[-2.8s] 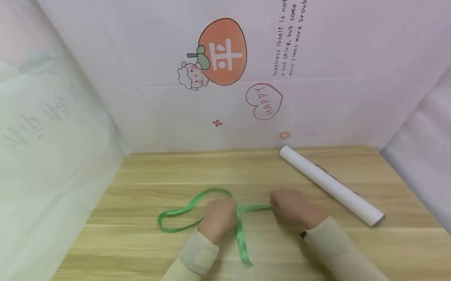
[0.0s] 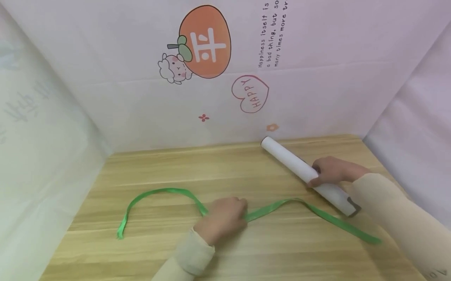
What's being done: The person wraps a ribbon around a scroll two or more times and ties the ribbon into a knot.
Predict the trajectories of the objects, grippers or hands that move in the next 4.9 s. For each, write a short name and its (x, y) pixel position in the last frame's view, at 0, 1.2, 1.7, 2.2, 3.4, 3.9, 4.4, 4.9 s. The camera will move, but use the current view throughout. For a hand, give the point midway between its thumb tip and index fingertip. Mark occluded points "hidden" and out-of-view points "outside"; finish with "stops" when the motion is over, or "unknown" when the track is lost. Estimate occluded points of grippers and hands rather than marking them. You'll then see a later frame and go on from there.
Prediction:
green ribbon: (251, 216) (228, 223) (227, 224) (229, 222) (223, 203) stops
white rolled paper scroll: (309, 176) (244, 212) stops
left hand: (246, 219) (222, 212) (222, 219) (222, 222) (204, 204) (218, 205) (211, 215) (212, 213)
right hand: (316, 178) (251, 216) (266, 207) (269, 214) (272, 194) (262, 199) (266, 200) (271, 203)

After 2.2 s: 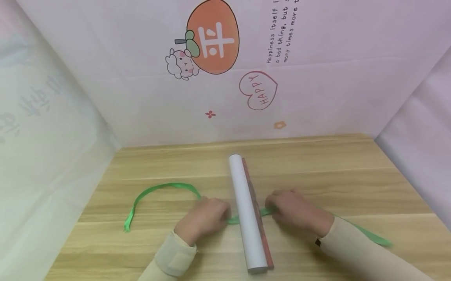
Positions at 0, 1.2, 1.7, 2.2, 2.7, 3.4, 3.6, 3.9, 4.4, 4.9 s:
green ribbon: (234, 220) (229, 201) (229, 202) (230, 204) (230, 204) (230, 200) (230, 199) (231, 197) (238, 182) (262, 189)
left hand: (227, 220) (210, 202) (223, 203) (216, 212) (217, 211) (177, 195) (174, 190) (194, 176) (254, 135) (285, 150)
right hand: (275, 213) (279, 194) (268, 198) (272, 199) (277, 202) (302, 184) (306, 177) (315, 169) (326, 158) (337, 167)

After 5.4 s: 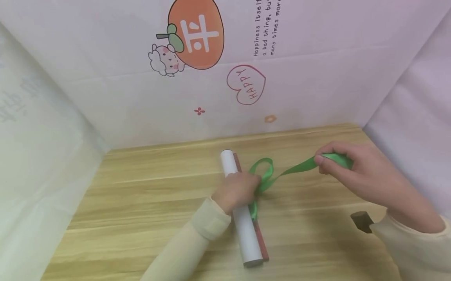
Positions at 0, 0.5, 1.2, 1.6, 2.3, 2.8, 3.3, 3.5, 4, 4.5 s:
green ribbon: (264, 183) (266, 189) (266, 190) (242, 181) (241, 180) (240, 180) (239, 180) (238, 179) (239, 179) (238, 185)
left hand: (257, 192) (256, 192) (267, 151) (211, 130) (241, 174) (240, 182) stops
right hand: (321, 162) (326, 168) (315, 168) (241, 138) (253, 163) (250, 176) (244, 179) (244, 178) (243, 175) (239, 175)

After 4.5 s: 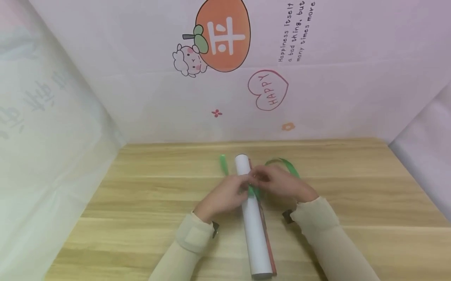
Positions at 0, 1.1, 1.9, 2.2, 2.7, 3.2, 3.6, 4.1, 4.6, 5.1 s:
left hand: (255, 188) (258, 195) (258, 186) (258, 186) (237, 183) (216, 165) (211, 158) (208, 159) (193, 159) (172, 163)
right hand: (254, 182) (257, 183) (256, 181) (256, 181) (259, 181) (263, 176) (267, 172) (280, 161) (301, 153) (314, 150)

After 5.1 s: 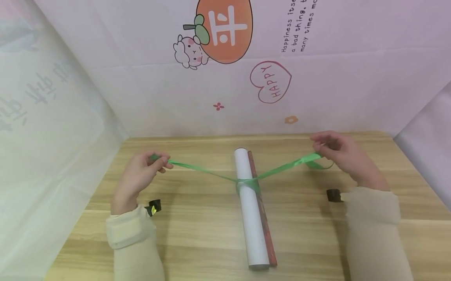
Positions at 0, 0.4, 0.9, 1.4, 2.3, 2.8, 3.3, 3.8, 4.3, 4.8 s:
green ribbon: (247, 183) (247, 181) (241, 174) (240, 170) (245, 174) stops
white rolled paper scroll: (250, 206) (250, 206) (244, 197) (242, 190) stops
left hand: (174, 158) (170, 160) (165, 143) (163, 153) (161, 159) (199, 156) (234, 172) (237, 178) (227, 182) (222, 188)
right hand: (317, 144) (328, 144) (330, 146) (334, 151) (345, 151) (313, 153) (269, 169) (265, 177) (269, 180) (275, 185)

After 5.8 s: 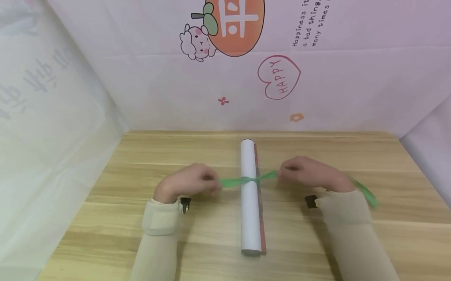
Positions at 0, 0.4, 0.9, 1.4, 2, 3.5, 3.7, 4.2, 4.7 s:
left hand: (221, 189) (241, 178) (251, 173) (251, 170) (255, 163) (251, 154) (252, 155) (248, 157) (250, 158)
right hand: (286, 178) (283, 171) (281, 165) (279, 160) (270, 152) (262, 153) (262, 153) (261, 153) (257, 162)

